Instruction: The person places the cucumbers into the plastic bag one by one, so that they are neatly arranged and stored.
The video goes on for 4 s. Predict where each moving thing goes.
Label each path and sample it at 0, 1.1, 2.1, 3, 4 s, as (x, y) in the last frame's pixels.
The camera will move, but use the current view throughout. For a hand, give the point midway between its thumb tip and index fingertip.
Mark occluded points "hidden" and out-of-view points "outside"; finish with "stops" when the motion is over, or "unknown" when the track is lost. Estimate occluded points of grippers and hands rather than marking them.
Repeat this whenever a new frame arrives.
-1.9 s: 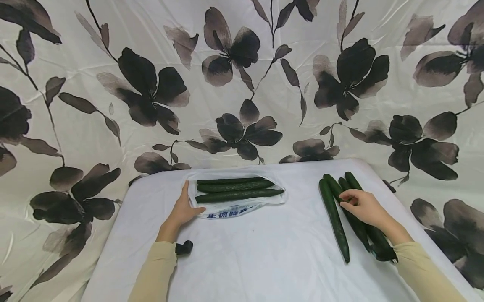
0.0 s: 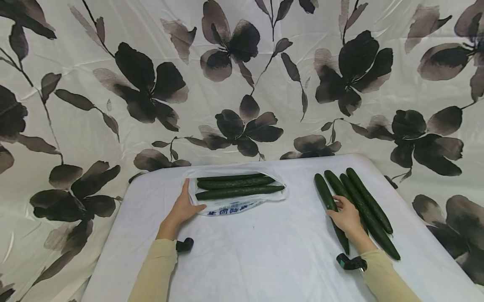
dark green cucumber: (332, 211) (272, 180) (243, 191) (236, 197) (237, 199)
right hand: (323, 203) (272, 185) (237, 189) (231, 195) (232, 198)

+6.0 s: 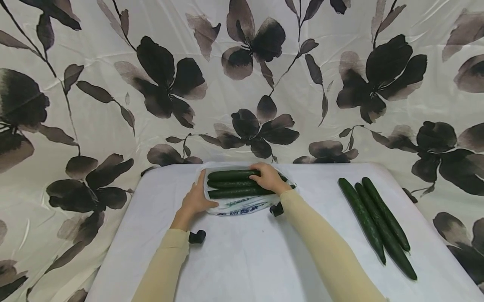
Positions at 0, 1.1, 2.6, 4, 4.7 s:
dark green cucumber: (363, 218) (363, 218) (363, 218) (361, 216) (352, 209)
right hand: (242, 173) (255, 174) (344, 173) (349, 206) (342, 203)

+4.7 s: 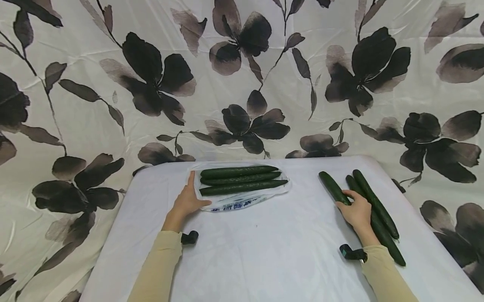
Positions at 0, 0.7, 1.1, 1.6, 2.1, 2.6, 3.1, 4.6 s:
dark green cucumber: (343, 201) (314, 178) (291, 174) (259, 172) (243, 174) (239, 177) stops
right hand: (333, 196) (307, 178) (281, 172) (247, 172) (234, 174) (227, 175) (224, 178) (230, 174)

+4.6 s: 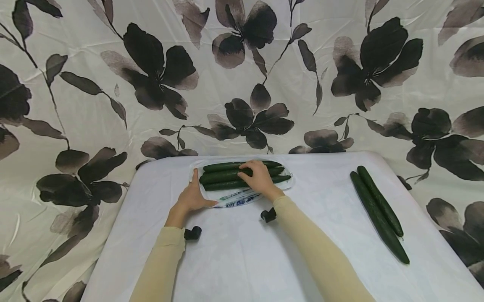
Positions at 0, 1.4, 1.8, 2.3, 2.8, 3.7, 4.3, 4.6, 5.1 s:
long dark green cucumber: (379, 218) (379, 218) (379, 218) (379, 218) (379, 218) (380, 217) (361, 200) (337, 191) (298, 183)
right hand: (233, 170) (307, 178) (336, 189) (372, 211) (384, 232) (379, 225) (366, 212) (348, 204) (310, 189)

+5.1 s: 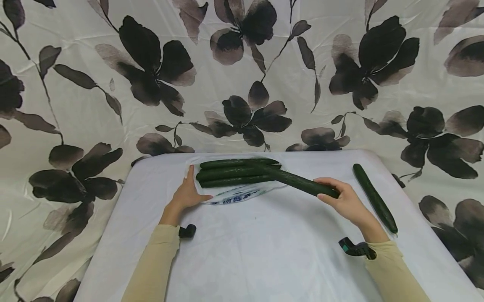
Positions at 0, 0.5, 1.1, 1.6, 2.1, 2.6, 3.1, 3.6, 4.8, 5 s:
long dark green cucumber: (296, 181) (255, 180) (243, 181) (243, 185) stops
right hand: (307, 187) (276, 178) (259, 175) (263, 178) (262, 179) (264, 181) (261, 173) (264, 169) (359, 181) (372, 191)

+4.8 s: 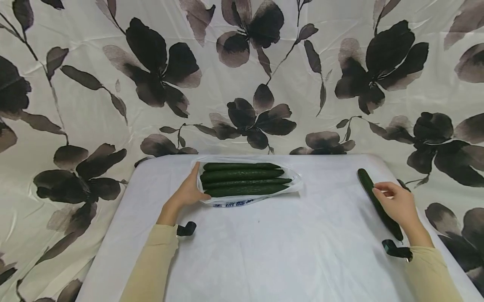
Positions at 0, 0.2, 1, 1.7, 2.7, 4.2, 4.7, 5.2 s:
dark green cucumber: (379, 203) (379, 203) (380, 205) (380, 203) (322, 175) (246, 185) stops
right hand: (364, 186) (377, 196) (375, 208) (376, 207) (322, 182) (249, 183) stops

